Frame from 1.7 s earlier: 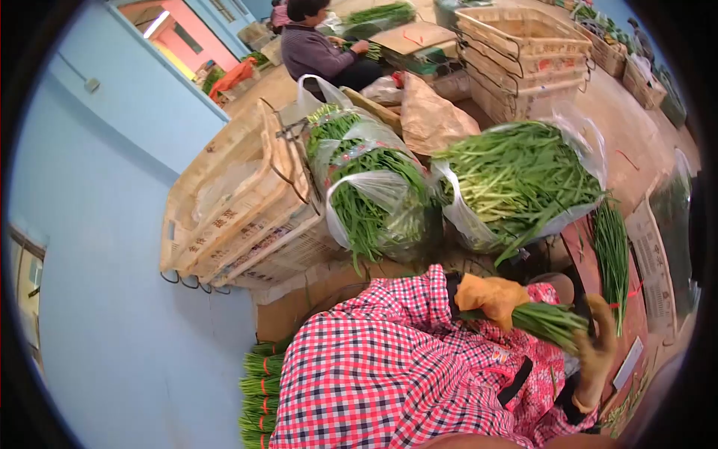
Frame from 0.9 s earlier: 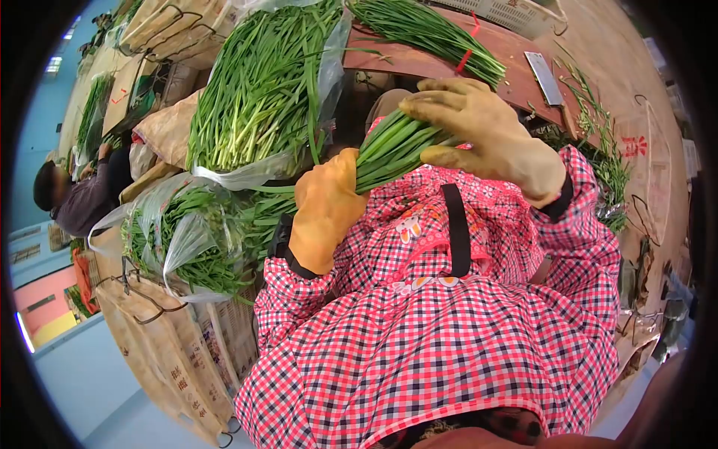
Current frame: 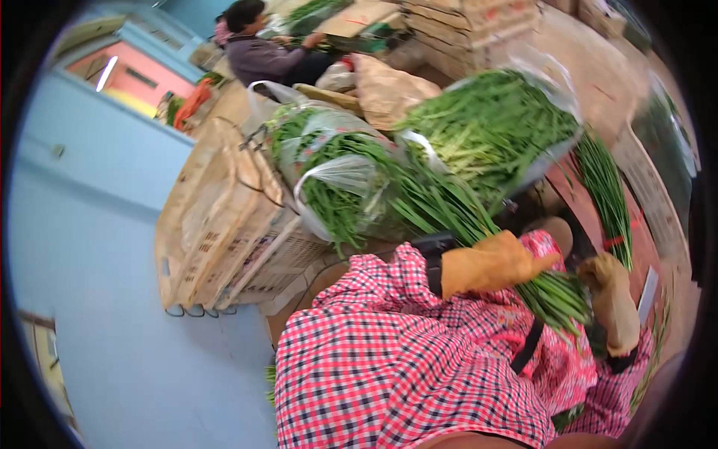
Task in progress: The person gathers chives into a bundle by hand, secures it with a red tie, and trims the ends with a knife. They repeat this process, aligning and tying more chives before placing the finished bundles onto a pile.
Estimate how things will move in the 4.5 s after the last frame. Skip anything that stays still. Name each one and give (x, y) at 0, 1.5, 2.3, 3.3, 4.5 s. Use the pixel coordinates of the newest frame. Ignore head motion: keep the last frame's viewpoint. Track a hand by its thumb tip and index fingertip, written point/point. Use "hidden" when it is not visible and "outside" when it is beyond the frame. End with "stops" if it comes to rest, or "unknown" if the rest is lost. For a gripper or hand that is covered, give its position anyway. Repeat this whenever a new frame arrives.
bunch of green chives: (485, 238) (548, 232) (562, 244) (590, 281) (557, 305)
left hand: (513, 274)/(550, 253) (534, 272)/(549, 260) (542, 285)/(549, 272) (565, 305)/(583, 301) (549, 322)/(557, 323)
right hand: (586, 279)/(585, 274) (627, 217)/(620, 202) (622, 264)/(616, 252) (660, 307)/(655, 298) (601, 307)/(609, 285)

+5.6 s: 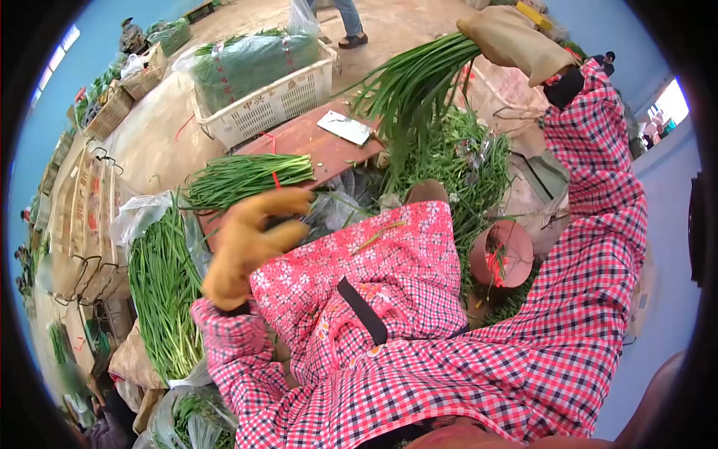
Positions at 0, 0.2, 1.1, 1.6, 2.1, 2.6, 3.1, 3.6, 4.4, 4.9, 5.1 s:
bunch of green chives: (426, 73) (362, 30) (235, 154) (221, 172) (230, 167) (238, 174) (234, 174) (272, 162) (262, 159) stops
left hand: (301, 238)/(300, 194) (427, 194)/(432, 145) (198, 176)/(189, 168) (264, 172)/(265, 142) (266, 182)/(271, 147) (274, 179)/(273, 160) (269, 181)/(266, 155) (284, 178)/(283, 155) (224, 317)/(214, 299) (173, 371)/(157, 368) (194, 363)/(188, 363)
right hand: (490, 39)/(484, 34) (453, 8)/(443, 0) (292, 144)/(290, 142) (292, 147)/(289, 147) (304, 178)/(284, 142) (331, 111)/(321, 104) (305, 118)/(306, 109) (449, 135)/(447, 125) (274, 122)/(273, 113) (174, 308)/(150, 310) (192, 320)/(168, 338)

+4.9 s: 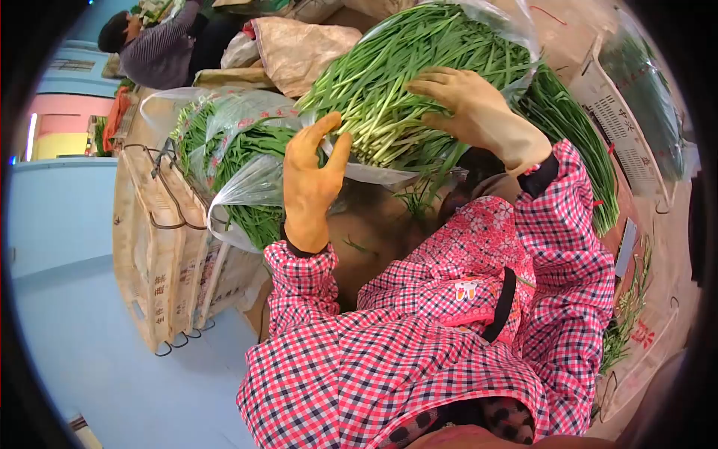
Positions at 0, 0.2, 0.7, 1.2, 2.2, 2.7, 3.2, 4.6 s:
bunch of green chives: hidden hidden (434, 134) (444, 114) (452, 90) (457, 84) (465, 77) (548, 51)
left hand: (347, 143)/(338, 120) (363, 155)/(356, 146) (387, 170)/(380, 158) (387, 175)/(374, 148) (405, 157)/(375, 118) (424, 145)/(407, 145) (444, 148)/(430, 122) (458, 152)/(418, 103)
right hand: (432, 118)/(410, 83) (410, 132)/(372, 107) (408, 152)/(408, 146) (428, 135)/(407, 107) (435, 119)/(420, 79) (433, 108)/(424, 74) (435, 93)/(430, 64) unknown

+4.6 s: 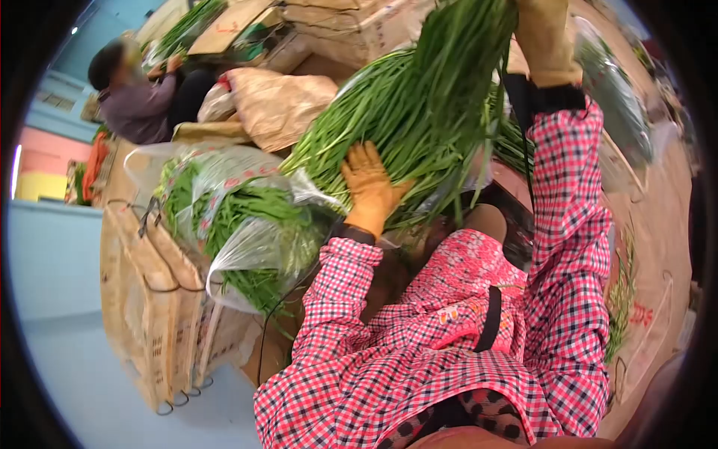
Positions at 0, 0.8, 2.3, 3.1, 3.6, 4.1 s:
bunch of green chives: (466, 56) (674, 237) (614, 266) (651, 226) (659, 229) (674, 226)
left hand: (412, 180)/(367, 141) (464, 330)/(524, 263) (601, 288)/(615, 256) (634, 242)/(644, 228) (650, 247)/(661, 223) (641, 261)/(660, 210)
right hand: outside (601, 277)/(621, 249) (639, 257)/(638, 237) (654, 223)/(664, 207) (665, 212)/(671, 207) (667, 215)/(669, 212)

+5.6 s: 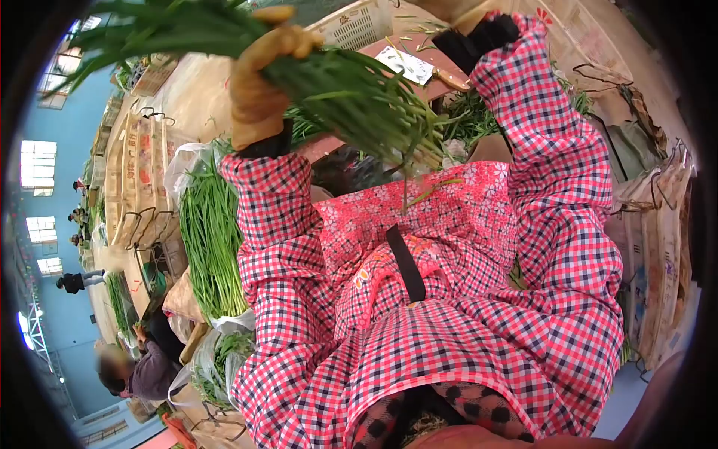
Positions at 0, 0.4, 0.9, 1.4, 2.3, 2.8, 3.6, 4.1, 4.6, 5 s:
bunch of green chives: (275, 62) (242, 169) (237, 228) (230, 262) (285, 274) (300, 249) (311, 177) (347, 125) (324, 148) (325, 145)
cleaver with wooden handle: (411, 67) (411, 67) (411, 67) (411, 67) (411, 67) (411, 67) (411, 67) (415, 55) (424, 24) (414, 38)
left hand: (270, 45)/(286, 14) (176, 176)/(170, 136) (168, 230)/(156, 209) (170, 257)/(156, 239) (181, 289)/(174, 275) (365, 232)/(334, 184) (327, 174)/(321, 155) (374, 110)/(356, 97) (376, 91)/(366, 77) (375, 78)/(373, 73)
right hand: (352, 3)/outside (362, 165)/(341, 157) (340, 277)/(319, 250) (340, 310)/(310, 280) (391, 214)/(371, 211) (380, 188)/(367, 184) (483, 97)/(483, 87) (447, 73)/(446, 70) (470, 61)/(474, 61) (455, 67)/(460, 59)

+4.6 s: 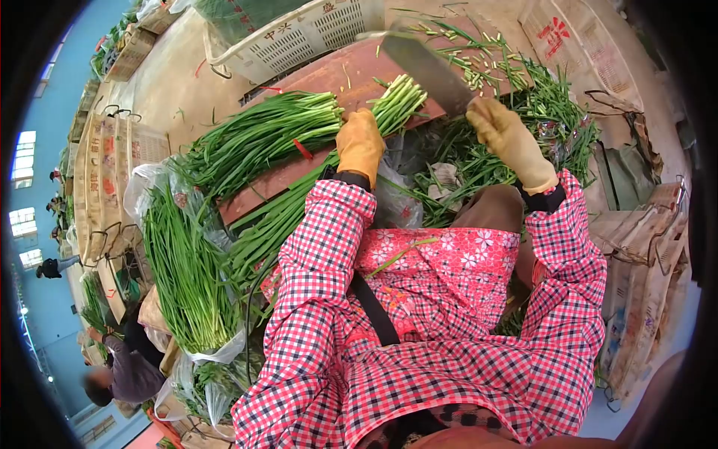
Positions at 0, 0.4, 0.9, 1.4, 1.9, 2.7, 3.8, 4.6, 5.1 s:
bunch of green chives: (314, 189) (316, 186) (315, 186) (317, 191) (313, 191) (310, 237) (188, 261) (261, 272) (238, 266)
cleaver with wooden handle: (432, 76) (419, 88) (416, 95) (419, 76) (419, 105) (438, 98) hidden (392, 93) (392, 93)
left hand: (371, 136)/(363, 120) (372, 122)/(370, 116) (377, 131)/(374, 122) (379, 140)/(376, 133) (376, 140)/(375, 136) (405, 181)/(405, 180) (144, 253)/(132, 233) (361, 303)/(350, 294) (357, 296)/(351, 290)
right hand: (471, 118)/(474, 117) (454, 122)/(460, 112) (449, 124)/(459, 121) (451, 111)/(459, 105) (448, 134)/(459, 130) (453, 143)/(443, 132) (207, 167)/(219, 182) (240, 226)/(238, 273) (241, 234)/(241, 267)

